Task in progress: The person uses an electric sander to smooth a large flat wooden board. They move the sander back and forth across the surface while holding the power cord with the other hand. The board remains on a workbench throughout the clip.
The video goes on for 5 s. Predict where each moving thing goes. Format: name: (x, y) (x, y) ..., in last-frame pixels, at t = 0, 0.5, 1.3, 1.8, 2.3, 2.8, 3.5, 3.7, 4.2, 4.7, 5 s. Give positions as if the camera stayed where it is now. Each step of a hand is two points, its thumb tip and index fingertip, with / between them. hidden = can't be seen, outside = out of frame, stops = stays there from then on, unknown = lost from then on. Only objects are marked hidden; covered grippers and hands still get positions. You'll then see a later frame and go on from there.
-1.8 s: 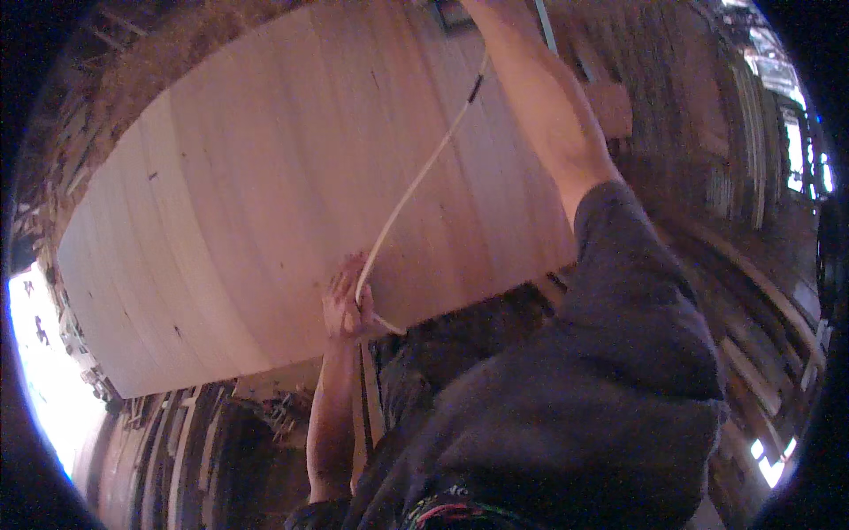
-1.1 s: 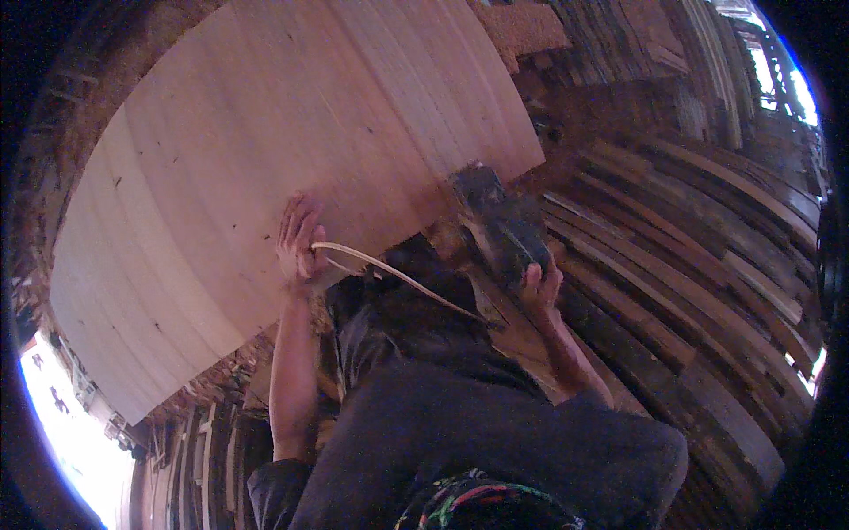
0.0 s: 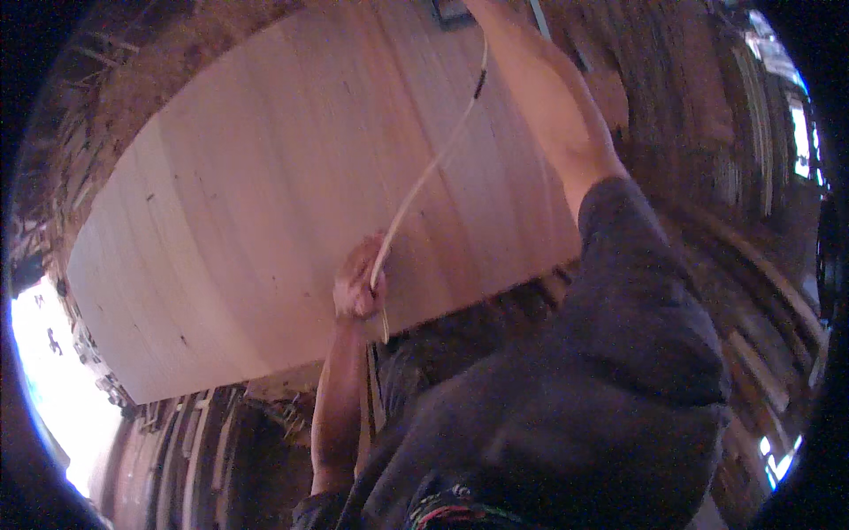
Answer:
dark green electric sander: (448, 11) (555, 274) outside (494, 76) (566, 288) (558, 158) outside (499, 43) (537, 250) (441, 23) outside
white power cord: (422, 179) (450, 304) (447, 207) (441, 234) (452, 312) (466, 266) (449, 177) (443, 224) (442, 286) (441, 214) (419, 184)
right hand: outside (576, 295)/(576, 276) outside (525, 68)/(530, 61) (582, 316)/(587, 301) (590, 163)/(592, 152) outside (530, 27)/(538, 26) (558, 282)/(558, 269) outside outside

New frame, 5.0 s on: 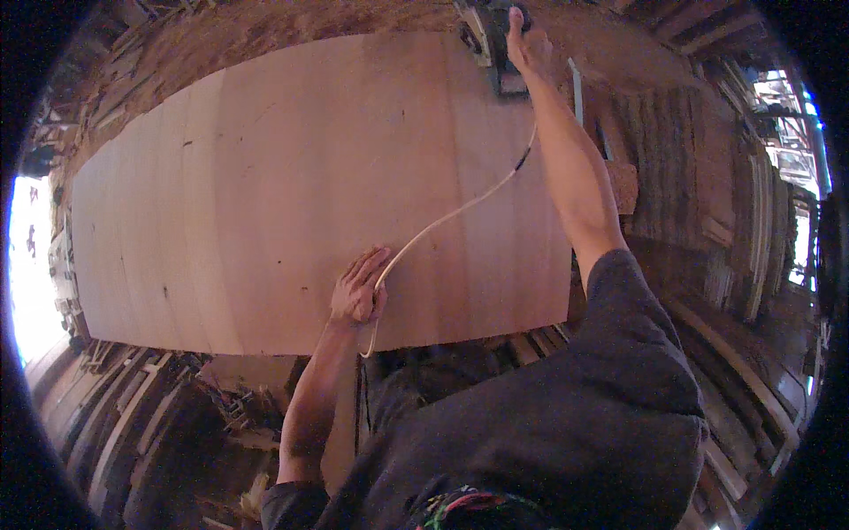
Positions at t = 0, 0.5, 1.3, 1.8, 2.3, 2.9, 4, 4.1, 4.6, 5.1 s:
dark green electric sander: (491, 37) (503, 254) (462, 202) (446, 40) (443, 170) (454, 325) (420, 140) (424, 202) (447, 343) (416, 96)
white power cord: (444, 219) (367, 375) (334, 328) (353, 237) (329, 302) (324, 353) (327, 301) (322, 328) (314, 359) (340, 320)
left hand: (378, 282)/(388, 257) (249, 377)/(239, 367) (213, 251)/(238, 238) (223, 257)/(233, 235) (204, 244)/(216, 224) (220, 246)/(238, 229) (213, 244)/(233, 229) (214, 246)/(234, 229) (225, 255)/(243, 235) (231, 257)/(248, 243)
right hand: (519, 12)/(531, 29) (529, 263)/(532, 250) (489, 197)/(496, 195) (455, 18)/(482, 34) (470, 154)/(491, 141) (470, 348)/(477, 337) (438, 124)/(461, 118) (443, 201)/(458, 188) (462, 378)/(467, 365) (433, 67)/(454, 78)

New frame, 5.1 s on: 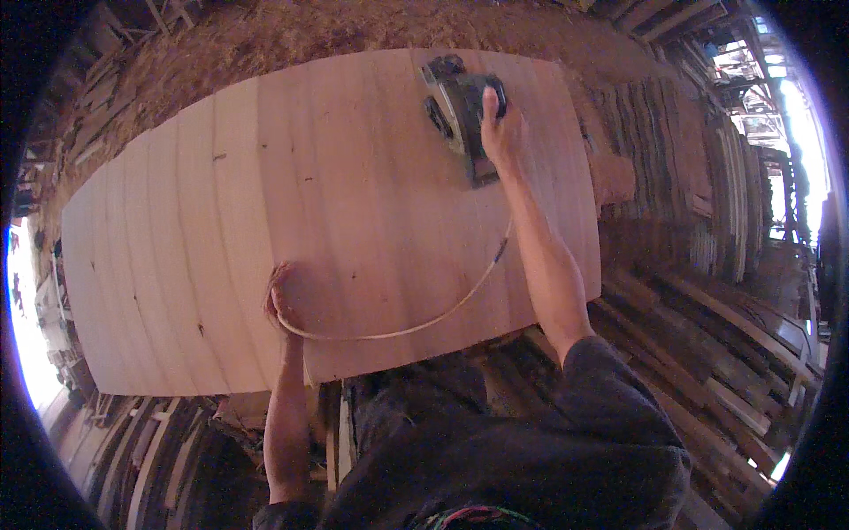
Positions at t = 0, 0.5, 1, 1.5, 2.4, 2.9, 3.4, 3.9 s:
dark green electric sander: (463, 113) (447, 65) (493, 352) (469, 265) (432, 116) (466, 367) (427, 188) (403, 43)
white power cord: (398, 333) (396, 269) (365, 379) (376, 363) (377, 324) (338, 393) (348, 374) (345, 282)
left hand: (272, 286)/(287, 270) (277, 283)/(282, 267) (271, 266)/(284, 249) (275, 271)/(291, 257) (273, 283)/(291, 266) (242, 304)/(246, 278) (251, 315)/(249, 287) (246, 318)/(247, 293)
right hand: (486, 88)/(491, 95) (461, 44)/(481, 40) (511, 372)/(513, 357) (494, 279)/(496, 272) (452, 86)/(470, 76) (486, 395)/(489, 383) (456, 181)/(460, 180) (413, 23)/(439, 30)

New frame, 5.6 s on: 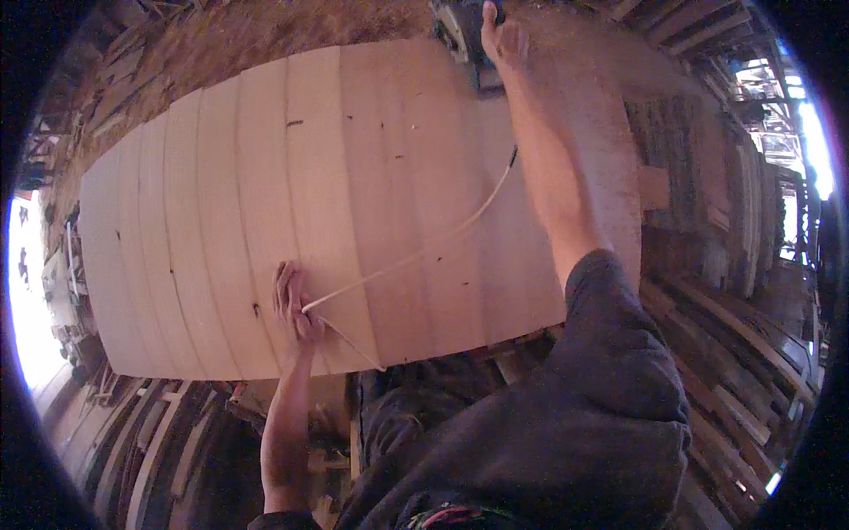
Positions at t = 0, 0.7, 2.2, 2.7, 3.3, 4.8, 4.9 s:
dark green electric sander: (466, 33) (496, 337) (452, 102) (480, 359) (442, 132) (447, 276) (434, 226)
white power cord: (411, 258) (362, 386) (390, 301) (371, 367) (389, 365) (362, 384) (365, 368)
left hand: (308, 293)/(299, 268) (278, 273)/(281, 248) (281, 277)/(281, 253) (287, 265)/(289, 244) (296, 278)/(297, 259) (304, 273)/(309, 253) (306, 279)/(311, 257)
right hand: (480, 6)/(502, 15) (515, 359)/(518, 344) (472, 75)/(482, 75) (497, 389)/(498, 377) (467, 111)/(472, 116) (474, 294)/(473, 289) (464, 229)/(463, 229)

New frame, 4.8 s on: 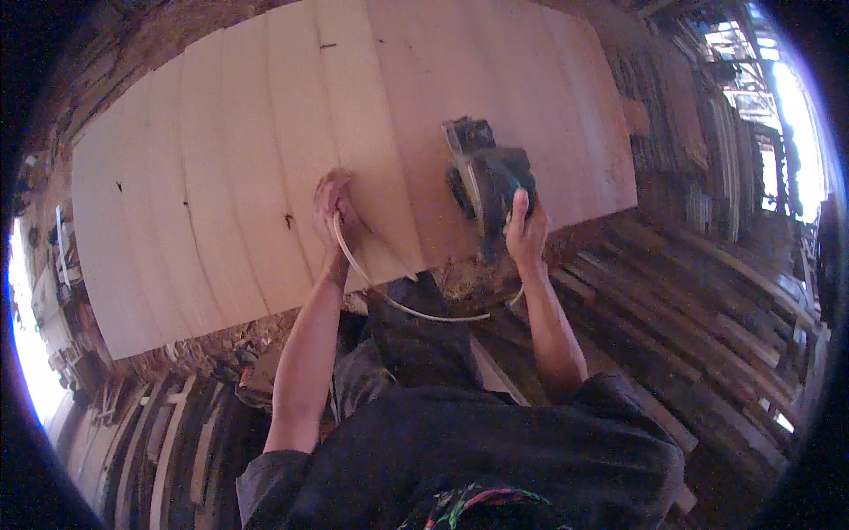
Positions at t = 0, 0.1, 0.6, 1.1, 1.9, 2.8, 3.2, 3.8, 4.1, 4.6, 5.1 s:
dark green electric sander: (488, 179) (475, 131) outside (460, 133) (449, 127) (421, 42) (471, 285) (426, 139) (403, 36) (397, 22) (448, 284)
white power cord: (405, 310) (409, 289) (430, 198) (381, 306) (357, 299) (367, 236) (354, 332) (361, 302) (376, 264) (357, 219) (339, 338)
left hand: (338, 195)/(343, 176) (342, 199)/(346, 178) (339, 206)/(347, 195) (265, 259)/(275, 242) (261, 243)/(266, 218) (246, 248)/(253, 227) (258, 228)/(269, 211) (263, 236)/(273, 219) (268, 248)/(271, 231) (262, 249)/(267, 230) (255, 234)/(266, 214)
right hand: (518, 189)/(510, 193) (507, 126)/(498, 136) outside (482, 117)/(482, 120) (479, 116)/(476, 124) (438, 13)/(446, 20) (491, 304)/(493, 292) (455, 129)/(457, 126) (417, 5)/(430, 26) outside (470, 311)/(471, 298)

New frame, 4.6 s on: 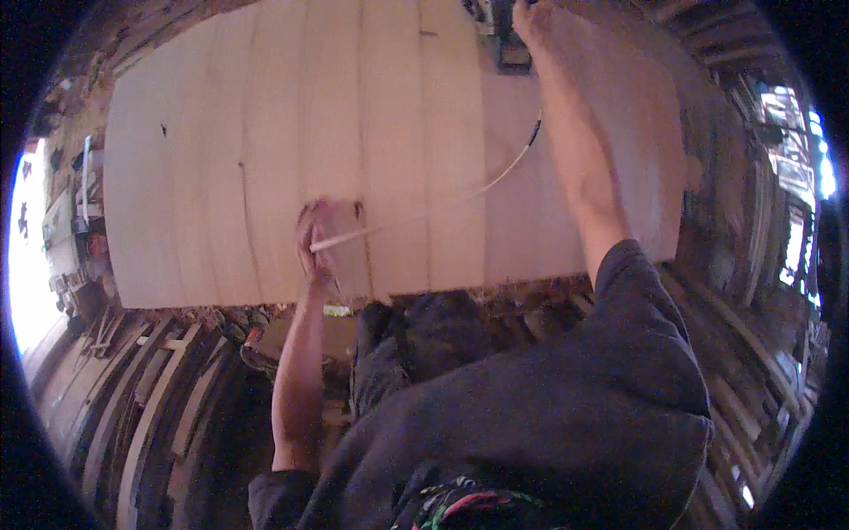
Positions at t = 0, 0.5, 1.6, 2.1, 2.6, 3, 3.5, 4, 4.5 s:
dark green electric sander: (500, 26) (499, 300) outside (508, 116) (521, 296) (531, 112) (506, 6) (553, 224) (557, 241)
white power cord: (424, 217) (378, 330) (433, 232) (401, 273) (384, 336) (449, 290) (495, 208) (423, 313) (434, 331)
left hand: (319, 227)/(326, 207) (315, 210)/(328, 190) (321, 232)/(330, 214) (310, 216)/(322, 197) (334, 219)/(352, 193) (412, 203)/(423, 179) (406, 206)/(413, 186) (398, 189)/(408, 174) (448, 216)/(467, 205)
right hand: outside (514, 330)/(515, 317) outside (535, 102)/(539, 93) (533, 329)/(538, 319) (561, 107)/(559, 105) outside (577, 243)/(578, 227) (575, 262)/(577, 254)

